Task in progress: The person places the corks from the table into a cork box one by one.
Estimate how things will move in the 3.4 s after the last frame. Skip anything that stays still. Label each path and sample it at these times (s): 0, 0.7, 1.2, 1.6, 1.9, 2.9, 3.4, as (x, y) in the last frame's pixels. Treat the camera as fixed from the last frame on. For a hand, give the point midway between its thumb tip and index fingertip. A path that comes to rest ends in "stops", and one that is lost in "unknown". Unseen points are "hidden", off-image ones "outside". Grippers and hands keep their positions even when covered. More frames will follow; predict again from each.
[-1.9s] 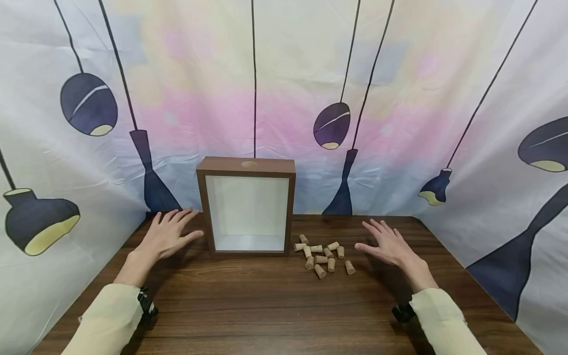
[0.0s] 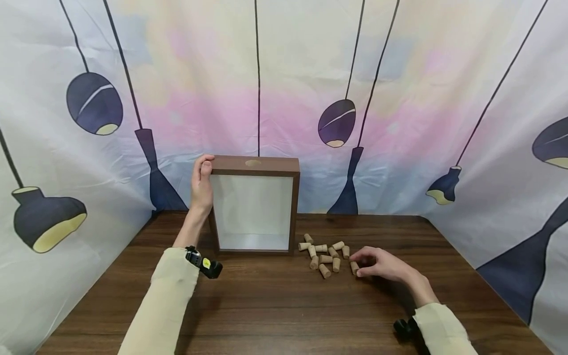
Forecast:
tan cork: (355, 268) (355, 268) (355, 260) (349, 248) (343, 240) (319, 205) (298, 184)
right hand: (347, 267) (347, 268) (348, 259) (342, 248) (337, 240) (311, 205) (291, 187)

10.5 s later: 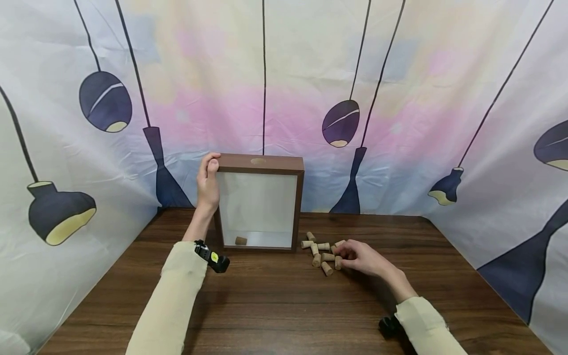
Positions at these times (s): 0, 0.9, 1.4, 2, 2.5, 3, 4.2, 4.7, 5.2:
tan cork: (338, 262) (339, 265) (339, 258) (334, 243) (328, 234) (324, 224) (302, 196) (294, 178) (278, 162)
right hand: (330, 258) (329, 265) (330, 257) (325, 243) (321, 233) (316, 224) (294, 196) (283, 178) (268, 162)

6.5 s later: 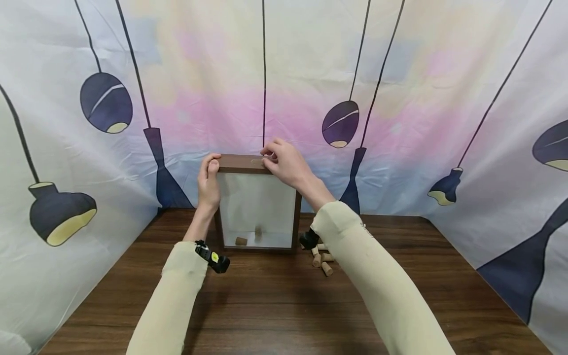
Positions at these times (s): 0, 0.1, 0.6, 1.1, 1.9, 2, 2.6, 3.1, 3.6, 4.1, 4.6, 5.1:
right hand: (254, 158) (257, 160) (266, 166) (283, 179) (301, 209) (303, 211) (313, 224) (312, 231) (312, 239) (315, 247) (316, 252) (316, 256)

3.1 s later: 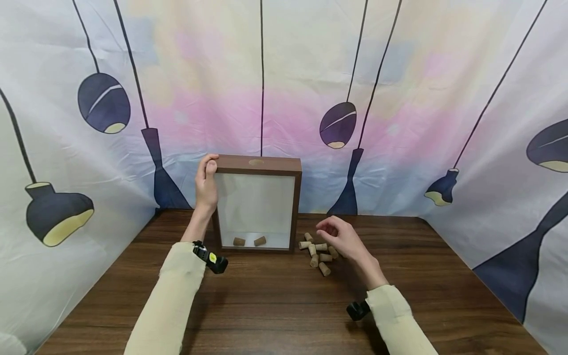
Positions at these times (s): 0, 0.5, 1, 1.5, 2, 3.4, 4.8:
tan cork: (326, 257) (326, 257) (326, 257) (326, 259) (325, 258) (321, 203) (283, 153)
right hand: (310, 231) (310, 239) (313, 247) (314, 252) (314, 256) (312, 203) (271, 154)

